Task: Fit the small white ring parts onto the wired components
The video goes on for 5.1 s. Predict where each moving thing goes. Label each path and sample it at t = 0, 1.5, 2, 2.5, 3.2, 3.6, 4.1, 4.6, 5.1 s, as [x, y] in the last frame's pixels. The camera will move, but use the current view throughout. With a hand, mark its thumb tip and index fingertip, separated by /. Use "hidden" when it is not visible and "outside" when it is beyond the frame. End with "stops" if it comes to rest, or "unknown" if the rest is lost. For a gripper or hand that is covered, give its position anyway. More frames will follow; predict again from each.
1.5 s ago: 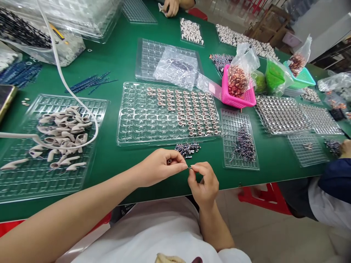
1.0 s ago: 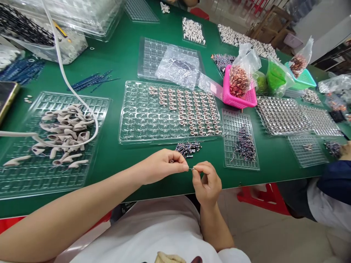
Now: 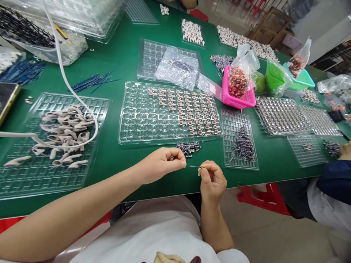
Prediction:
white plastic earbud shell: [172, 158] [184, 159] [186, 161] hidden hidden [189, 163] [190, 163] stops
left hand: [187, 163]/[181, 168] [184, 161]/[191, 156] [181, 161]/[189, 155] [180, 160]/[189, 156] [183, 163]/[192, 158] [188, 164]/[192, 160] [189, 164]/[192, 160] [186, 164]/[192, 163] [189, 169]/[192, 160]
right hand: [202, 168]/[202, 169] [198, 169]/[197, 169] [193, 169]/[192, 170] [191, 168]/[190, 169] [190, 167]/[188, 165] [194, 169]/[193, 166] [194, 169]/[193, 166] [193, 170]/[193, 166] [197, 168]/[196, 172]

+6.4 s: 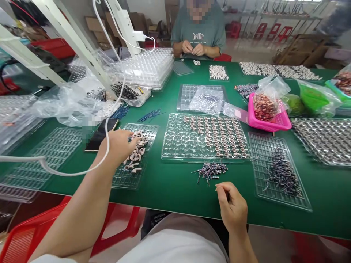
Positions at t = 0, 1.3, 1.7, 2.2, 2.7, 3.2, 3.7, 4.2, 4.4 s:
left hand: [139, 136]/[137, 136] [211, 167]/[208, 163] [206, 168]/[208, 169] [215, 183]/[212, 186] [215, 182]/[209, 186] [214, 180]/[211, 186] [211, 179]/[210, 184] [211, 173]/[210, 177] [211, 174]/[216, 173]
right hand: [220, 188]/[217, 190] [225, 185]/[222, 182] [221, 182]/[218, 182] [222, 193]/[220, 187] [219, 190]/[218, 185] [221, 189]/[218, 188] [224, 188]/[222, 187] [227, 187]/[225, 187] [228, 187]/[226, 187]

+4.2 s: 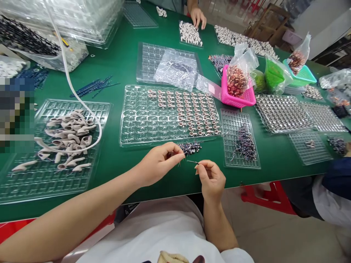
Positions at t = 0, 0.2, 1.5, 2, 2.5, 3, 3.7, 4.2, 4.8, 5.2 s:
white plastic earbud shell: hidden [180, 158] [184, 157] [185, 158] [185, 157] [189, 160] hidden hidden hidden hidden
left hand: [184, 156]/[183, 160] [184, 157]/[189, 155] [188, 158]/[190, 154] [188, 159]/[190, 155] [188, 159]/[190, 155] [186, 162]/[192, 162] [186, 164]/[194, 163] [186, 165]/[193, 164] [187, 167]/[195, 169] [187, 167]/[196, 170]
right hand: [200, 166]/[198, 166] [201, 165]/[200, 165] [200, 166]/[198, 166] [200, 165]/[198, 166] [200, 165]/[198, 165] [197, 166]/[194, 166] [194, 166]/[191, 166] [195, 168]/[194, 165] stops

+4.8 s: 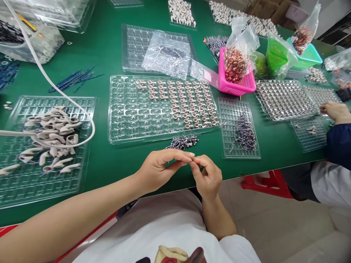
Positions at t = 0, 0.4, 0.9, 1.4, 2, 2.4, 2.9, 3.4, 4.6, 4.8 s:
white plastic earbud shell: hidden hidden [192, 158] [190, 158] [61, 126] hidden hidden hidden hidden hidden
left hand: [183, 162]/[191, 163] [183, 162]/[192, 164] [186, 164]/[191, 154] [182, 159]/[185, 160] [52, 121]/[61, 123] [123, 104]/[125, 99] [145, 88]/[141, 87] [163, 119]/[159, 120] [171, 149]/[175, 151] [183, 158]/[180, 163]

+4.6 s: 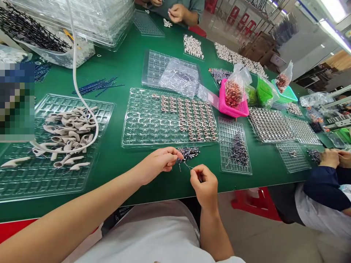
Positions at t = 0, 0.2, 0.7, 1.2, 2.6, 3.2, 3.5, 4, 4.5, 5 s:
white plastic earbud shell: hidden hidden [171, 163] [172, 171] hidden hidden [172, 157] [182, 163] stops
thin dark wired component: [188, 166] [193, 166] [182, 173] [182, 176] [187, 171] [188, 172] [189, 170] [191, 167] stops
left hand: [180, 157]/[181, 160] [189, 166]/[184, 172] [187, 166]/[181, 171] [181, 178]/[176, 181] [188, 170]/[180, 172] [185, 170]/[179, 172] [183, 161]/[180, 162] [183, 165]/[187, 162] [182, 166]/[188, 163] [183, 167]/[187, 160]
right hand: [193, 172]/[192, 176] [196, 173]/[195, 176] [185, 177]/[185, 177] [187, 179]/[184, 178] [191, 175]/[190, 176] [194, 175]/[193, 176] [197, 173]/[195, 174] stops

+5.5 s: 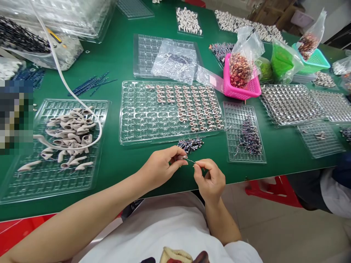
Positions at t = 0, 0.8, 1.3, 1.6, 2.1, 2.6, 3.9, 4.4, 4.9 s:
white plastic earbud shell: [183, 157] [184, 157] [186, 159] [186, 160] [187, 161] [187, 162] hidden [191, 159] [177, 154]
left hand: [186, 161]/[185, 158] [185, 160]/[187, 157] [187, 161]/[187, 159] [187, 162]/[187, 159] [188, 164]/[187, 161] [188, 164]/[188, 161] [186, 165]/[190, 165] [188, 164]/[188, 160] [169, 154]/[172, 154]

